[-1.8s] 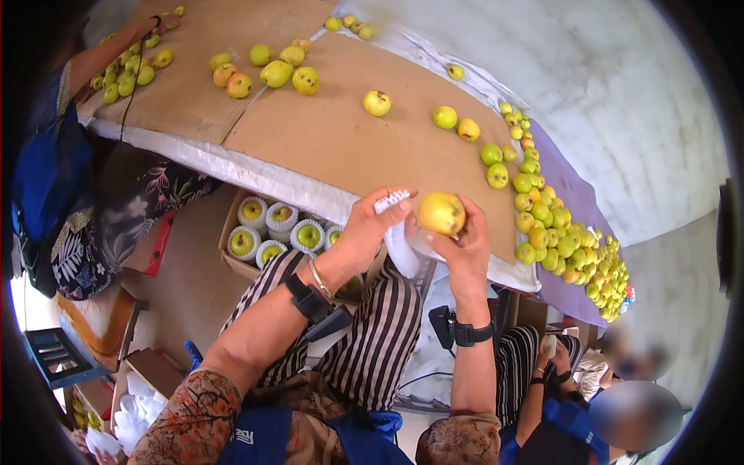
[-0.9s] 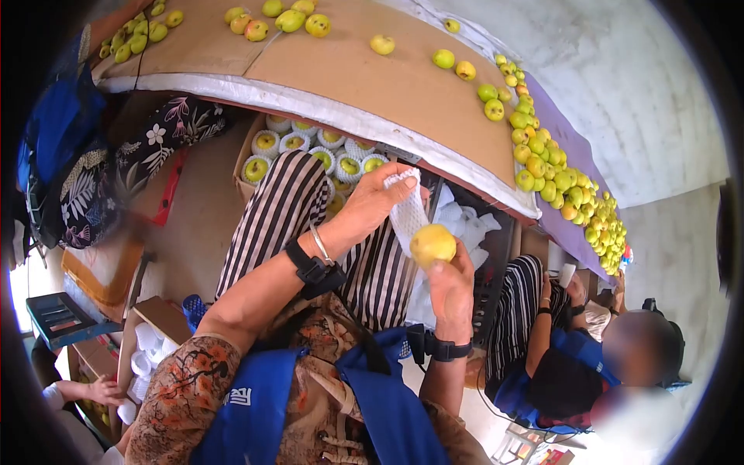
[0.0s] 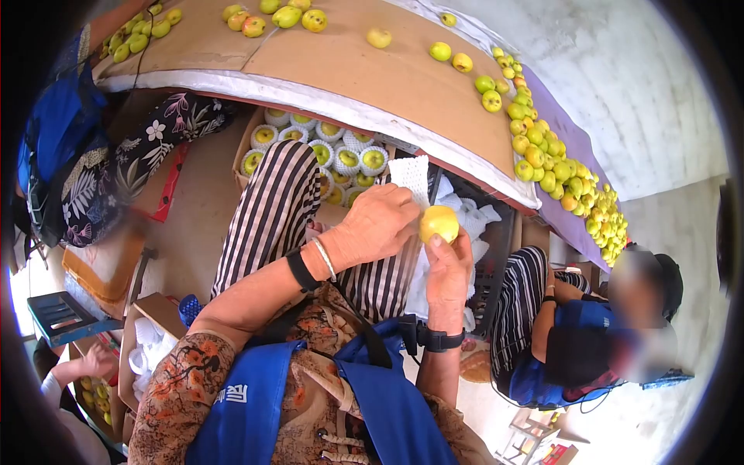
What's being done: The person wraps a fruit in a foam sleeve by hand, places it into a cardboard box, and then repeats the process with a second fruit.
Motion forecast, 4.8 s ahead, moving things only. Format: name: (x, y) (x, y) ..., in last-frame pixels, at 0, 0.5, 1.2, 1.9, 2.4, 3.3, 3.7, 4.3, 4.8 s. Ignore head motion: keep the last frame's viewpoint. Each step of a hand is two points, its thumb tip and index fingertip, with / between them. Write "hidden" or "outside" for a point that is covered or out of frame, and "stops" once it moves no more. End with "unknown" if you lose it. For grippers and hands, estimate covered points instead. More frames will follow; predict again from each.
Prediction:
yellow pear with dark spots: (439, 224) (455, 232) (451, 232) (452, 237) (453, 225) (460, 215) (448, 216) (435, 198) (435, 195)
white foam net sleeve: (409, 180) (412, 182) (418, 191) (432, 200) (437, 197) (445, 197) (441, 200) (438, 182) (446, 185)
left hand: (408, 230)/(412, 216) (410, 215)/(412, 210) (425, 212)/(421, 211) (427, 221)/(421, 217) (425, 222)/(422, 215) (425, 227)/(423, 217) (441, 236)/(422, 211) (430, 198)/(430, 178) (432, 200)/(431, 169)
right hand: (436, 238)/(449, 217) (447, 247)/(464, 222) (467, 245)/(456, 219) (470, 251)/(456, 216) (453, 236)/(464, 212) (437, 225)/(497, 205) (437, 229)/(502, 195) (457, 226)/(502, 201) (451, 231)/(455, 227)

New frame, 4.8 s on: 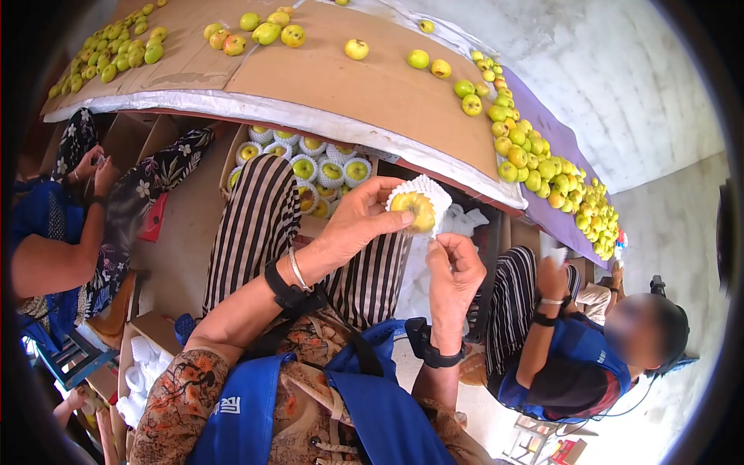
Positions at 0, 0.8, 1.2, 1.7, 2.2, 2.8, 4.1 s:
yellow pear with dark spots: (413, 212) (409, 216) (406, 215) (401, 210) (397, 220) (392, 215) (313, 179)
white foam net sleeve: (423, 200) (413, 207) (409, 208) (408, 211) (404, 229) (404, 233) (335, 195)
left hand: (409, 217)/(408, 185) (412, 224)/(405, 198) (410, 221)/(399, 201) (404, 207)/(399, 211) (420, 227)/(401, 177) (413, 224)/(409, 189) (321, 163)/(327, 162)
right hand: (432, 245)/(435, 241) (423, 238)/(455, 215) (430, 237)/(456, 217) (409, 242)/(451, 207) (393, 248)/(421, 208) (390, 244)/(417, 201) (289, 234)/(326, 170)

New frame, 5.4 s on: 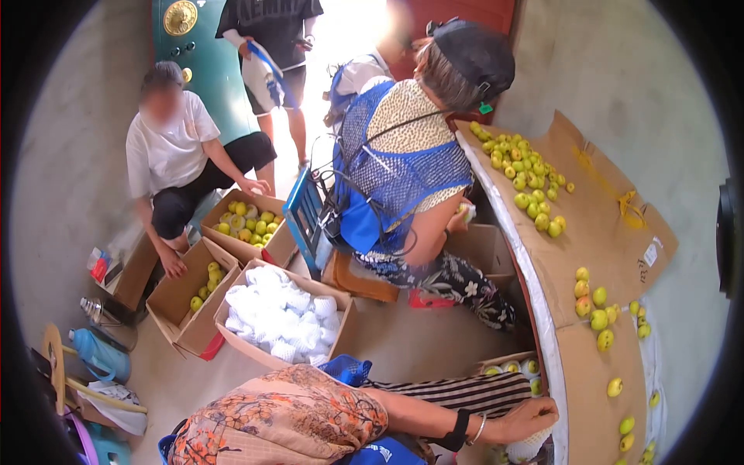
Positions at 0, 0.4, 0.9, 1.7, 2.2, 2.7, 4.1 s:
yellow pear with dark spots: (538, 423) (539, 432) (538, 436) (537, 439) (534, 430) (533, 437) (537, 443)
white foam net sleeve: (529, 443) (526, 454) (519, 458) (524, 452) stops
left hand: (552, 422)/(549, 422) (549, 436)/(548, 433) (545, 440)/(543, 436) (543, 444)/(541, 440) (545, 430)/(545, 431) (543, 439)/(542, 440) (547, 447)/(549, 443)
right hand: outside/(530, 464) outside outside/(516, 464) outside/(515, 461) outside/(528, 462) (529, 461)/(529, 460) (538, 460)/(547, 454)

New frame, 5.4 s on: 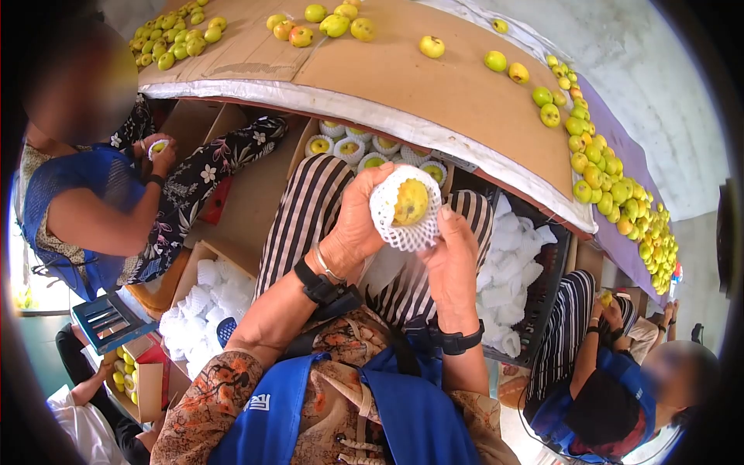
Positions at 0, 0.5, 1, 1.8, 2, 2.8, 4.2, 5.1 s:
yellow pear with dark spots: (408, 203) (433, 192) (425, 190) (444, 209) (427, 215) (396, 257) (404, 213) (402, 198)
white foam net sleeve: (405, 212) (426, 197) (424, 196) (442, 210) (428, 215) (396, 258) (402, 214) (400, 197)
left hand: (385, 164)/(411, 169) (401, 166)/(424, 165) (408, 200)/(431, 164) (423, 201)/(429, 171) (430, 215)/(432, 189) (403, 245)/(410, 240) (349, 181)/(354, 178) (351, 187)/(355, 183)
right hand: (442, 214)/(433, 210) (450, 217)/(453, 205) (441, 221)/(450, 201) (457, 214)/(443, 200) (428, 224)/(439, 204) (391, 282)/(429, 222) (397, 211)/(418, 187) (395, 208)/(414, 184)

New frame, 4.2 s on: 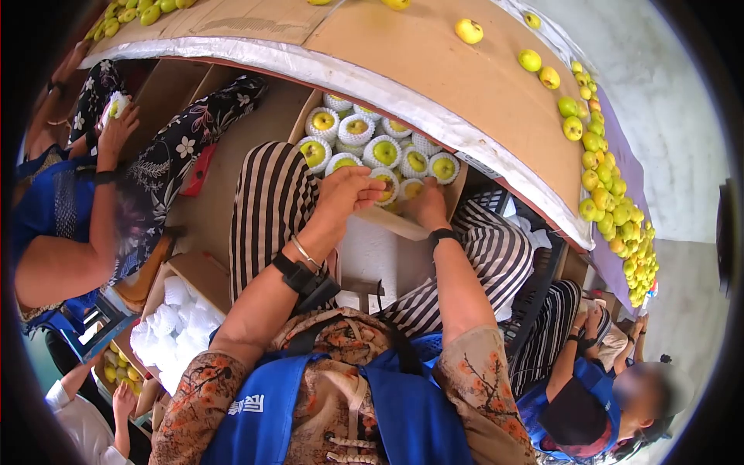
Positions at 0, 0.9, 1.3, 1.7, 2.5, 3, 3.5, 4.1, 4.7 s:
yellow pear with dark spots: (409, 206) (409, 189) (419, 195) (429, 202) stops
white foam net sleeve: (408, 207) (408, 189) (419, 197) (431, 207) stops
white foam net sleeve: hidden hidden hidden hidden (499, 340) (508, 314) (526, 304) (527, 305) (529, 310)
left hand: (365, 177)/(370, 172) (365, 183)/(368, 177) (367, 189)/(372, 180) (403, 204)/(407, 197) (508, 303)/(514, 301) (508, 307)/(515, 305) (515, 315)/(518, 303) (520, 314)/(519, 307) (520, 296)/(522, 295)
right hand: (404, 204)/(428, 179) (402, 200)/(424, 175) (424, 195)/(436, 186) (542, 283)/(550, 278) (482, 326)/(482, 323) (502, 323)/(505, 325) (531, 317)/(526, 313) (522, 315)/(524, 313) (527, 322)/(531, 319)

